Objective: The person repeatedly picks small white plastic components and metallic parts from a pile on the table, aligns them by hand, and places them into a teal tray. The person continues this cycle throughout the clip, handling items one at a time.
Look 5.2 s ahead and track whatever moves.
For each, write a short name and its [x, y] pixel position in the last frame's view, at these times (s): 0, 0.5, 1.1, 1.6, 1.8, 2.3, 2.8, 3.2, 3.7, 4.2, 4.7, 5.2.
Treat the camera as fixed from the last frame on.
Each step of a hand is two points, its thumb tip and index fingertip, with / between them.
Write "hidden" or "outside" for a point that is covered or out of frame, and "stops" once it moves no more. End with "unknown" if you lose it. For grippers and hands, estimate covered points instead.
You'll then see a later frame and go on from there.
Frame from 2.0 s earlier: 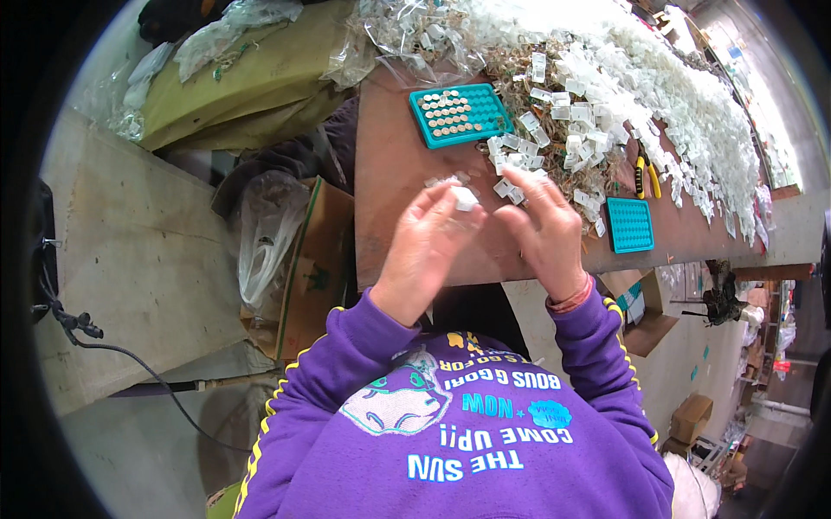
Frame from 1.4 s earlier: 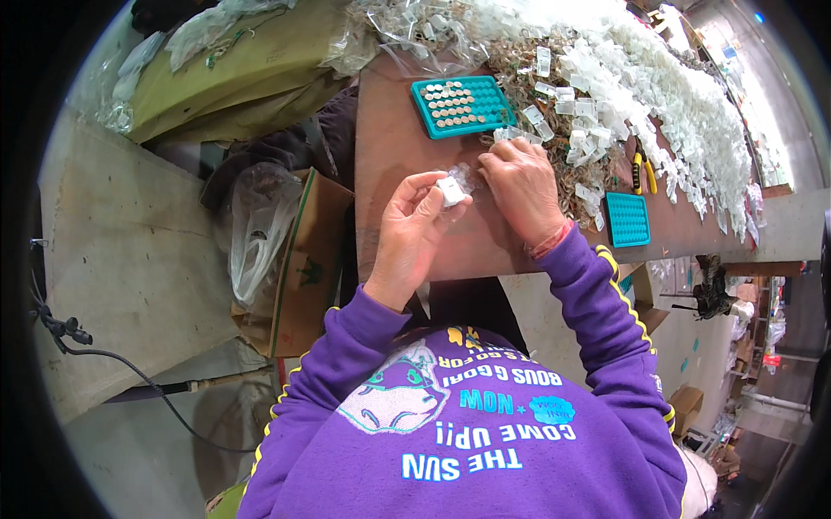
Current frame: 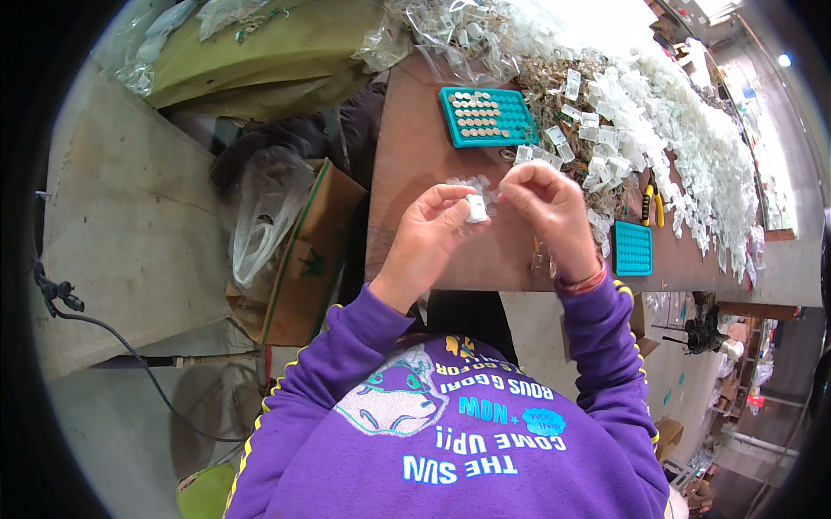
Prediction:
small white plastic battery case: [476, 208] [477, 213] [476, 220] [475, 224] [470, 219] [470, 221] [470, 221] [471, 225] [471, 222] hidden hidden hidden
left hand: [458, 202]/[470, 193] [459, 204]/[475, 196] [465, 211]/[476, 203] [462, 212]/[473, 206] [457, 209]/[469, 204] [455, 209]/[469, 202] [455, 211]/[470, 207] [456, 213]/[472, 207] [454, 210]/[470, 205] [515, 175]/[535, 167] [572, 92]/[550, 82] [499, 106]/[502, 98]
right hand: [503, 190]/[503, 188] [492, 206]/[496, 200] [491, 219]/[496, 214] [494, 214]/[494, 208] [673, 109]/[656, 93] [479, 223]/[486, 211] [485, 222]/[491, 216] [486, 222]/[492, 216] [486, 221]/[490, 216] [540, 236]/[545, 229] [562, 262]/[566, 257] [573, 155]/[576, 145]

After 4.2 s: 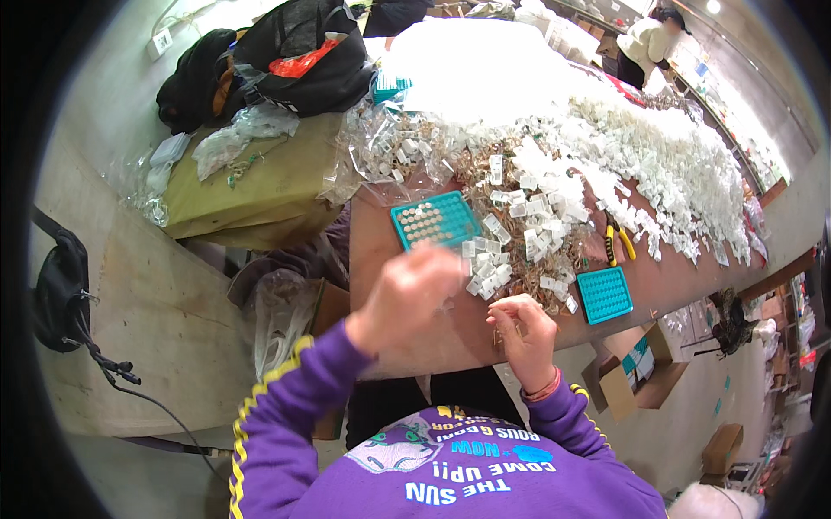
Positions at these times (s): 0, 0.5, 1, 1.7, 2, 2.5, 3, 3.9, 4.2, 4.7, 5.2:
small white hinged plastic battery case: hidden hidden [421, 208] [421, 297] [431, 320] [434, 325] [436, 326] [460, 266] [460, 267] [465, 269] [453, 263]
left hand: [451, 272]/[461, 262] [504, 173]/[485, 169] [427, 218]/[431, 208] [433, 302]/[433, 294] [433, 307]/[430, 303] [435, 308]/[437, 300] [436, 308]/[442, 300] [486, 266]/[478, 255] [486, 267]/[479, 257] [490, 264]/[491, 263] [479, 262]/[474, 260]
right hand: [491, 314]/[492, 307] [519, 330]/[521, 325] [505, 235]/[505, 226] [524, 169]/[520, 159] [542, 174]/[537, 162] [548, 196]/[547, 175] [551, 210]/[552, 195] [516, 249]/[518, 237] [523, 245]/[527, 236] [517, 235]/[522, 228] [518, 237]/[519, 228]

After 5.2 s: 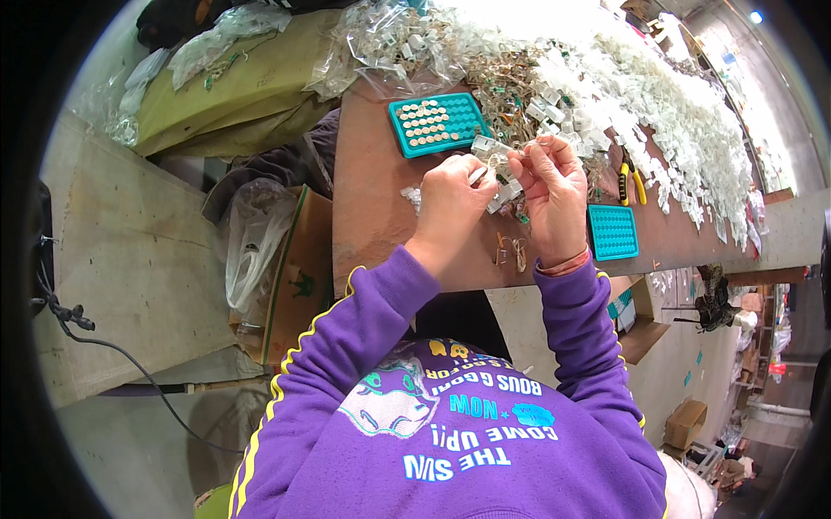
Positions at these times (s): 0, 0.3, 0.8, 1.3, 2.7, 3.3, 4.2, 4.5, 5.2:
small white hinged plastic battery case: [457, 169] [450, 164] [454, 167] [454, 188] [427, 189] [438, 212] [422, 232] [423, 234] [426, 238]
coiled LED wire with small circuit board: [515, 156] [539, 158] [532, 156] [515, 176] [490, 208] [465, 279] [475, 284] [482, 281] [475, 252]
thin wire with green circuit board: hidden hidden hidden hidden [460, 192] [409, 195] stops
left hand: [487, 171]/[481, 169] [483, 161]/[486, 166] [485, 160]/[496, 162] [480, 183]/[485, 186] [449, 187]/[454, 177] [477, 218]/[488, 215] [460, 233]/[471, 223] [460, 237]/[467, 225] [440, 250]/[453, 217]
right hand: [539, 148]/[540, 139] [560, 149]/[560, 139] [547, 153]/[548, 142] [532, 171]/[534, 162] [494, 214]/[493, 202] [490, 246]/[485, 221] [480, 255]/[468, 257] [476, 271]/[472, 271] [474, 256]/[479, 246]

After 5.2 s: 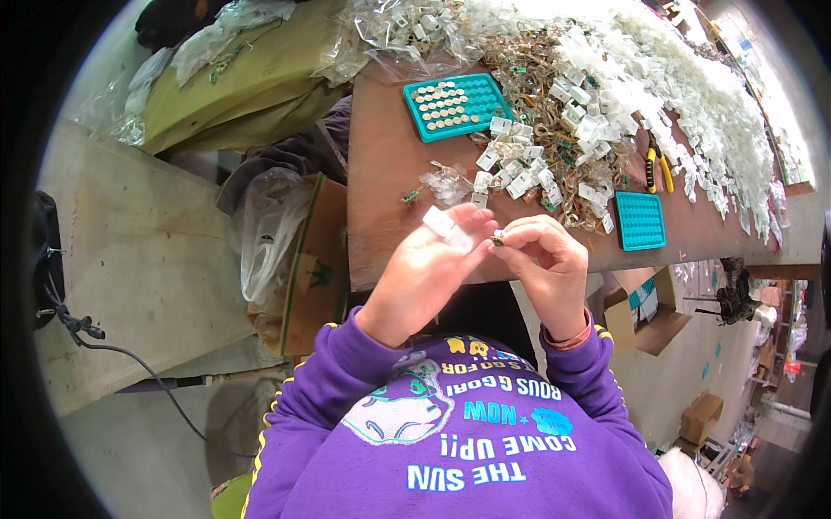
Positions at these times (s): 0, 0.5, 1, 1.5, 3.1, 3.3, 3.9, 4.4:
small white hinged plastic battery case: [447, 228] [466, 223] [484, 277] [473, 235] [454, 227] [443, 220] [384, 181] [398, 181]
coiled LED wire with small circuit board: [499, 243] [502, 278] [493, 323] [493, 294] [478, 289] [469, 295] [413, 239] [428, 236]
thin wire with green circuit board: [426, 182] [426, 182] [426, 182] [426, 182] [426, 182] [426, 182] [426, 182] [479, 160]
left hand: [461, 241]/[475, 205] [467, 248]/[460, 222] [477, 291]/[471, 268] [469, 247]/[460, 239] [451, 242]/[438, 234] [441, 235]/[431, 229] [370, 194]/[378, 187] [383, 190]/[392, 181]
right hand: [498, 247]/[503, 237] [496, 242]/[482, 240] [482, 290]/[492, 276] [485, 280]/[487, 274] [470, 259]/[473, 262] [462, 265]/[459, 267] [468, 184]/[460, 163] [506, 159]/[504, 153]

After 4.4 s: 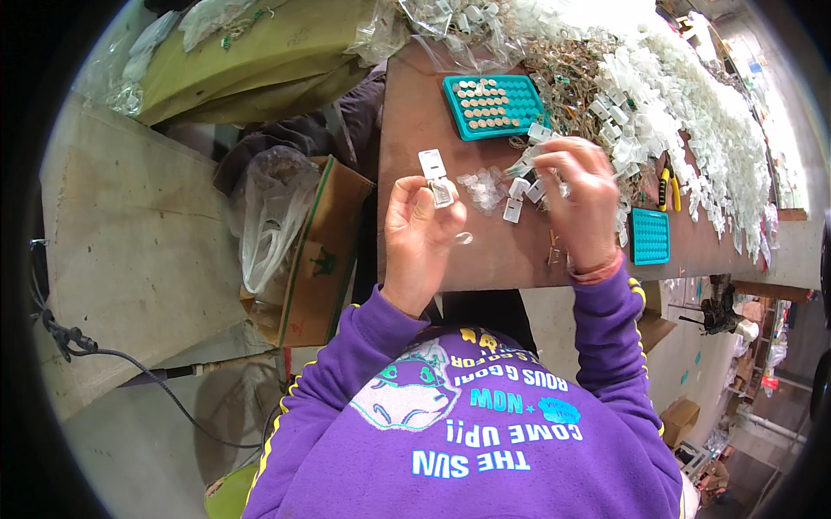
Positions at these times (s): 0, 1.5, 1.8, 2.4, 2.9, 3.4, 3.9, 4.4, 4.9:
small white hinged plastic battery case: [436, 179] [473, 88] [489, 95] [496, 98] [473, 90] [479, 92] [493, 103] [479, 92] [511, 111]
coiled LED wire with small circuit board: [464, 239] [488, 149] [492, 154] [497, 160] [488, 153] [485, 153] [487, 166] [489, 161] [502, 173]
silver button cell battery: hidden [487, 86] [500, 97] [499, 100] hidden hidden hidden hidden hidden
silver button cell battery: hidden hidden hidden hidden hidden [503, 88] [497, 107] [483, 101] hidden
left hand: [420, 187]/[428, 178] [459, 93]/[463, 90] [474, 101]/[476, 97] [482, 104]/[484, 99] [456, 96]/[462, 92] [466, 96]/[467, 93] [480, 105]/[481, 104] [464, 101]/[468, 96] [487, 109]/[497, 102]
right hand: [545, 169]/[545, 164] [494, 87]/[491, 83] [511, 99]/[512, 93] [517, 106]/[508, 93] [517, 81]/[510, 66] [509, 89]/[506, 82] [507, 107]/[504, 100] [500, 117]/[491, 96] [515, 94]/[506, 82]

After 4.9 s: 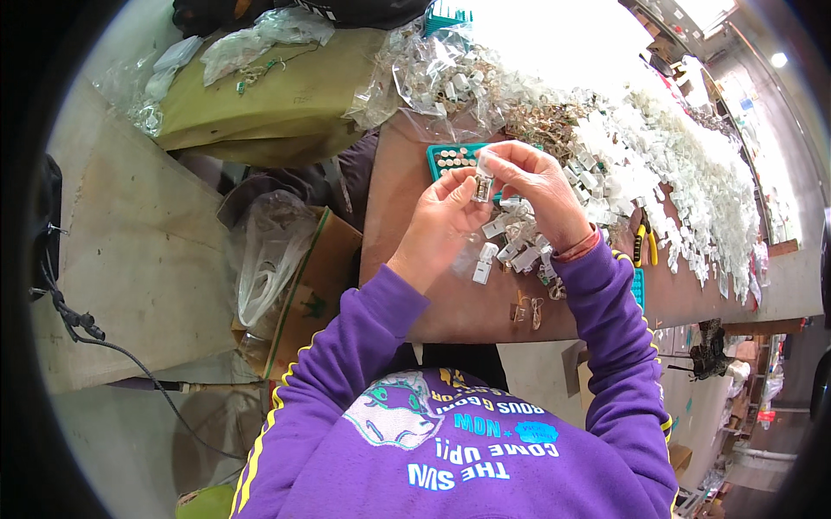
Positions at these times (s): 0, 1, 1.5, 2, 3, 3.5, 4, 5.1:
small white hinged plastic battery case: [483, 180] [469, 185] [466, 172] [429, 250] [441, 255] [453, 261] [458, 265] [460, 263]
coiled LED wire with small circuit board: [473, 237] [456, 226] [477, 224] [439, 295] [434, 300] [435, 311] [436, 313] [442, 305]
left hand: [462, 179]/[472, 171] [452, 177]/[472, 167] [447, 171]/[454, 161] [412, 249]/[422, 231] [424, 253]/[434, 240] [435, 257]/[448, 247] [440, 258]/[456, 250] [450, 259]/[458, 249]
right hand: [486, 165]/[481, 152] [471, 201]/[470, 181] [571, 237]/[571, 222] [483, 280]/[480, 272] [482, 273]/[480, 265] [483, 265]/[479, 258] [482, 266]/[481, 256] [489, 254]/[486, 251]

